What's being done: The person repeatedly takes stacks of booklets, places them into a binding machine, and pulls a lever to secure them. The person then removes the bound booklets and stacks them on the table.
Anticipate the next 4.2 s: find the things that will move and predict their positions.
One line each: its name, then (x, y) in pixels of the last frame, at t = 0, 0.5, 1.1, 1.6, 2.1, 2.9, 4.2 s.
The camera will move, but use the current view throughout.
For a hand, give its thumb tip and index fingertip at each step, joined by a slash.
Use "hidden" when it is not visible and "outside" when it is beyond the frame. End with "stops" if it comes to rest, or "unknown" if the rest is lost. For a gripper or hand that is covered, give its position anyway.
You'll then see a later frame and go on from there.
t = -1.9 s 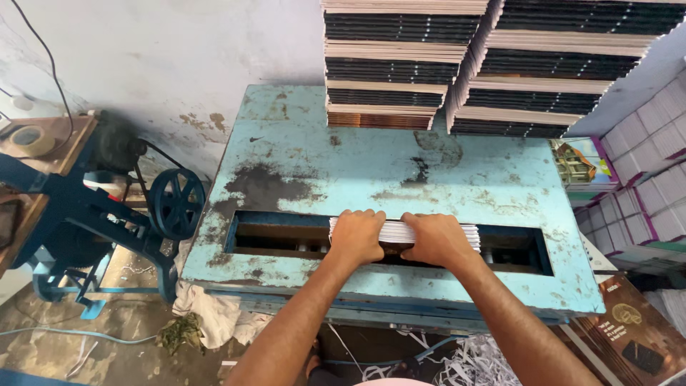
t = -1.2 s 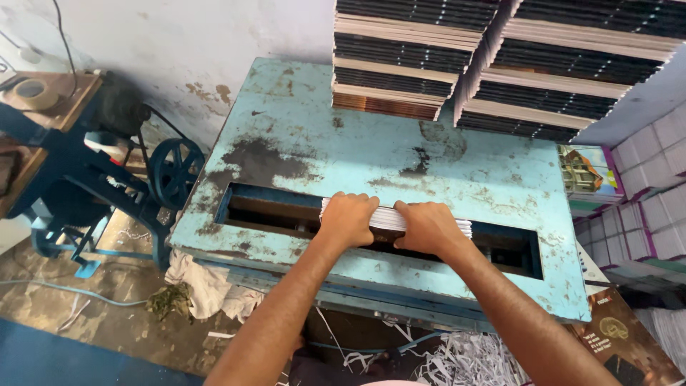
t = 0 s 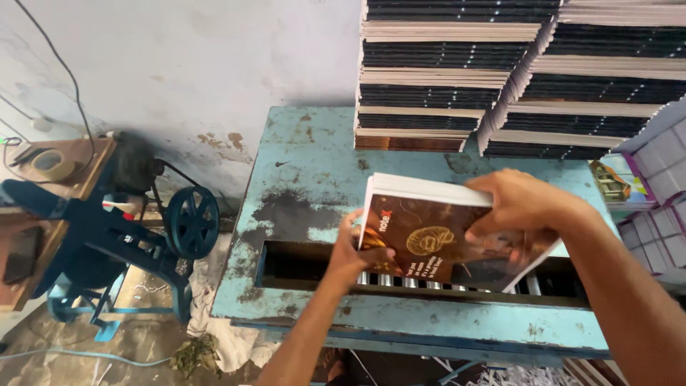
bundle of brown-cover booklets: (456, 234) (369, 215) (278, 165) (288, 130) (294, 115) (292, 112) (298, 108)
left hand: (391, 255)/(364, 212) (322, 229)/(328, 214) (245, 169)/(251, 171) (259, 132)/(259, 134) (267, 118)/(265, 122) (263, 95)/(251, 82) outside
right hand: (473, 238)/(467, 208) (391, 198)/(384, 165) (332, 206)/(319, 180) (336, 165)/(325, 148) (331, 149)/(326, 134) (331, 145)/(325, 133) outside

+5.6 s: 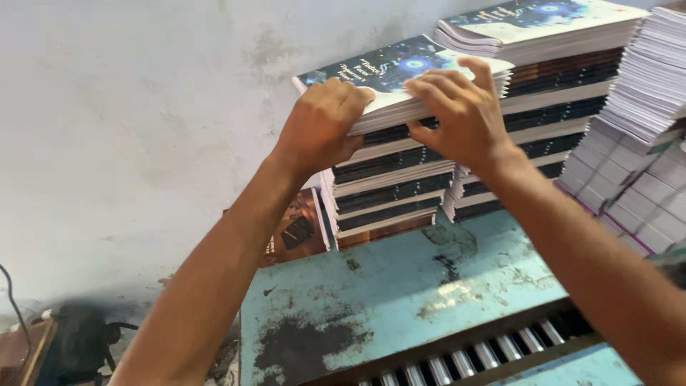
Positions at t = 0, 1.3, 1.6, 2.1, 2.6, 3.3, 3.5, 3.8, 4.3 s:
bundle of blue-and-white face-cover booklets: (399, 81) (445, 177) (443, 225) (424, 251) (421, 252) (422, 252) (420, 252) (424, 256) (441, 325)
left hand: (358, 135)/(371, 97) (425, 212)/(405, 184) (436, 275)/(411, 242) (425, 297)/(394, 261) (425, 282)/(398, 273) (467, 270)/(437, 193) (457, 263)/(433, 228) (462, 271)/(438, 241) (499, 350)/(457, 322)
right hand: (412, 121)/(416, 82) (497, 228)/(482, 194) (492, 269)/(479, 228) (477, 276)/(463, 251) (465, 280)/(452, 255) (458, 282)/(447, 257) (460, 283)/(449, 257) (468, 295)/(455, 264) (501, 359)/(484, 333)

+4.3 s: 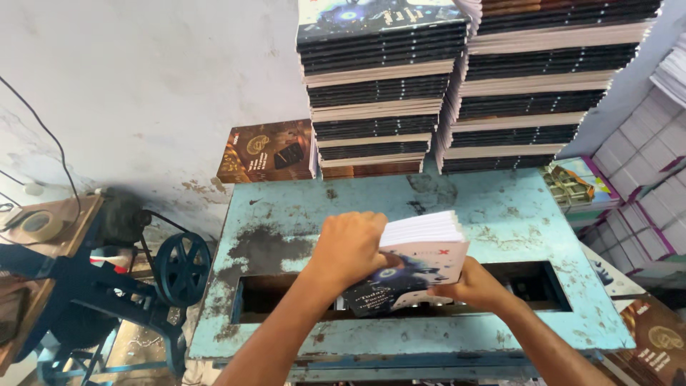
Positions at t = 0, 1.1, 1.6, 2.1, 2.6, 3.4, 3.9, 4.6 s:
bundle of blue-and-white face-cover booklets: (402, 264) (387, 267) (374, 277) (374, 280) (376, 278) (406, 276) stops
left hand: (403, 263)/(374, 234) (363, 283)/(343, 257) (344, 296)/(322, 243) (348, 298)/(345, 248) (349, 286)/(345, 274) (373, 276)/(376, 266) (389, 291)/(373, 263) (387, 283)/(373, 256)
right hand: (431, 291)/(424, 268) (435, 286)/(440, 262) (415, 290)/(404, 265) (395, 291)/(377, 256) (402, 287)/(383, 264) (433, 281)/(415, 256) (429, 293)/(412, 256) (428, 355)/(439, 360)

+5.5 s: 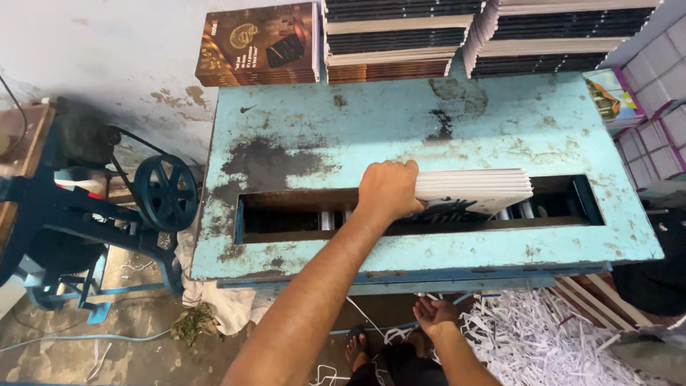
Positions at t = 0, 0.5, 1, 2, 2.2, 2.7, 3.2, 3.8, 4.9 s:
left hand: (423, 207)/(407, 181) (422, 209)/(407, 184) (424, 214)/(408, 189) stops
right hand: (433, 299)/(430, 296) (429, 303)/(428, 297) (430, 308)/(420, 307) (440, 226)/(447, 174) (443, 228)/(446, 163) (452, 223)/(439, 182) (453, 217)/(444, 182) (455, 218)/(449, 187) (456, 218)/(453, 189)

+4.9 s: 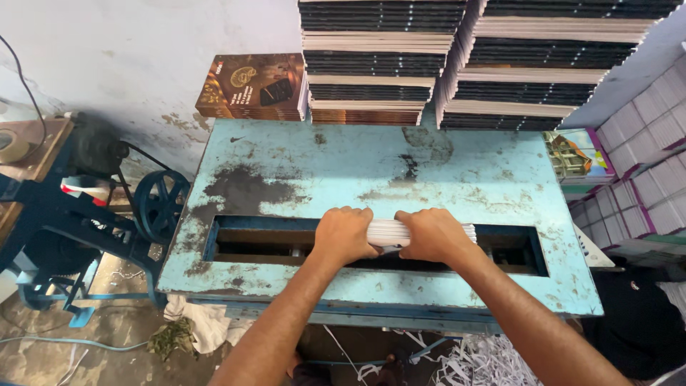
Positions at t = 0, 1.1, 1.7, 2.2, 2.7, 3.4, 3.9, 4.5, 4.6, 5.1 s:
left hand: (378, 252)/(364, 227) (366, 248)/(363, 228) stops

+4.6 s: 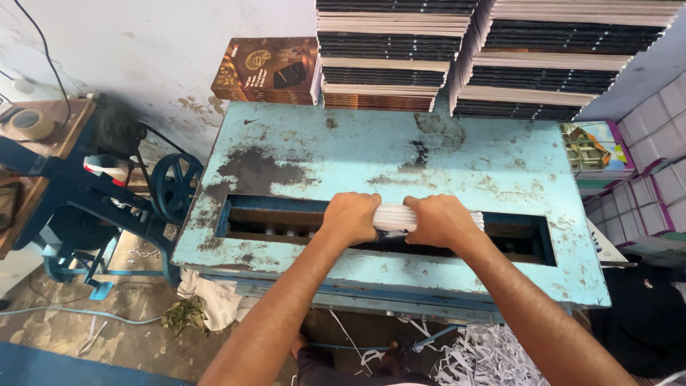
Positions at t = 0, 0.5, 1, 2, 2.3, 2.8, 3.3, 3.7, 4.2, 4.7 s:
bundle of blue-and-white face-cover booklets: (404, 220) (405, 220) (406, 221) (404, 222) (403, 220) (407, 222) (388, 164) (343, 162) (266, 166) (264, 79)
left hand: (371, 228)/(371, 212) (371, 230)/(371, 213) (371, 230)/(371, 213) (372, 230)/(371, 213) (370, 230)/(370, 213) (377, 239)/(374, 199) (318, 199)/(307, 175) (292, 185)/(305, 183) (212, 145)/(228, 155) (144, 130)/(169, 138)
right hand: (412, 240)/(411, 210) (412, 241)/(412, 211) (412, 242)/(413, 213) (411, 241)/(413, 214) (410, 239)/(409, 213) (401, 237)/(390, 209) (400, 175)/(402, 141) (371, 163)/(376, 154) (291, 178)/(298, 168) (265, 101)/(270, 102)

